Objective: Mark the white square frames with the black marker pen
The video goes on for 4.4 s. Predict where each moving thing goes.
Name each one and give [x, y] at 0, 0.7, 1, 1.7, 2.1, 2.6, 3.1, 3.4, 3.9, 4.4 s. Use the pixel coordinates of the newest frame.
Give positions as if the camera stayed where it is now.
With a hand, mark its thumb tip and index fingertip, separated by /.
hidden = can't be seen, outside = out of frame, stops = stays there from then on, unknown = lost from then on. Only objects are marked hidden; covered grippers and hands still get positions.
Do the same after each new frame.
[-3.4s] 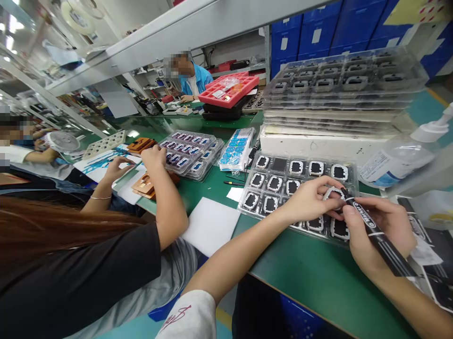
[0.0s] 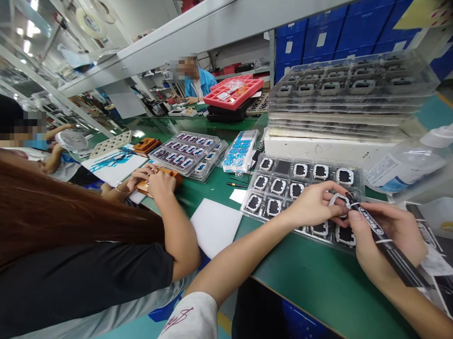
black marker pen: [385, 242] [384, 242] [384, 241] [387, 243] [388, 243] [392, 244] [311, 190] [298, 204] stops
white square frame: [340, 202] [339, 202] [339, 203] [340, 203] [339, 201] [284, 157] [251, 175] [252, 199] [250, 200] [254, 200]
left hand: [351, 216]/[348, 198] [351, 215]/[347, 196] [351, 216]/[348, 197] [354, 214]/[349, 197] [362, 212]/[347, 194] [291, 153]/[284, 147] [264, 172]/[255, 166] [261, 194]/[252, 190] [261, 198]/[251, 191] [267, 207]/[255, 190]
right hand: [350, 212]/[357, 203] [351, 211]/[358, 202] [345, 213]/[362, 202] [348, 211]/[364, 202] [349, 213]/[365, 203] [347, 206]/[358, 196] [284, 173]/[288, 171] [271, 190]/[274, 186] [270, 197]/[276, 198] [269, 198]/[274, 200]

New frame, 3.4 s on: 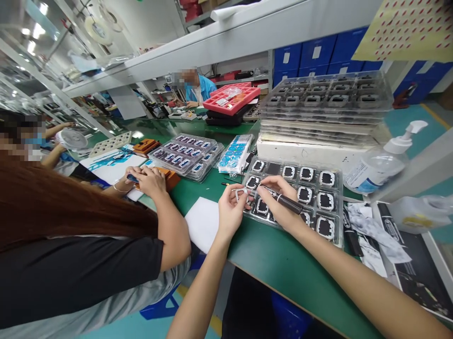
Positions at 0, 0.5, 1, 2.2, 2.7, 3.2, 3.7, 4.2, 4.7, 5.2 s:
left hand: [250, 192]/[243, 189] [250, 195]/[242, 189] [256, 204]/[245, 189] stops
right hand: [258, 187]/[261, 184] [257, 193]/[263, 195] stops

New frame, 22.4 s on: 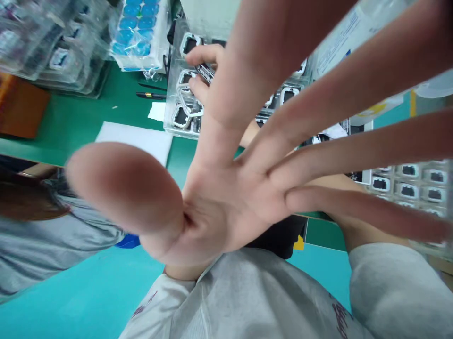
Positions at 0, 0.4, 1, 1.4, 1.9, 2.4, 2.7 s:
black marker pen: hidden hidden [308, 63] [313, 87] [312, 99] [312, 97] [300, 90]
white square frame: [190, 102] [190, 102] [260, 96] [261, 110] [265, 105] stops

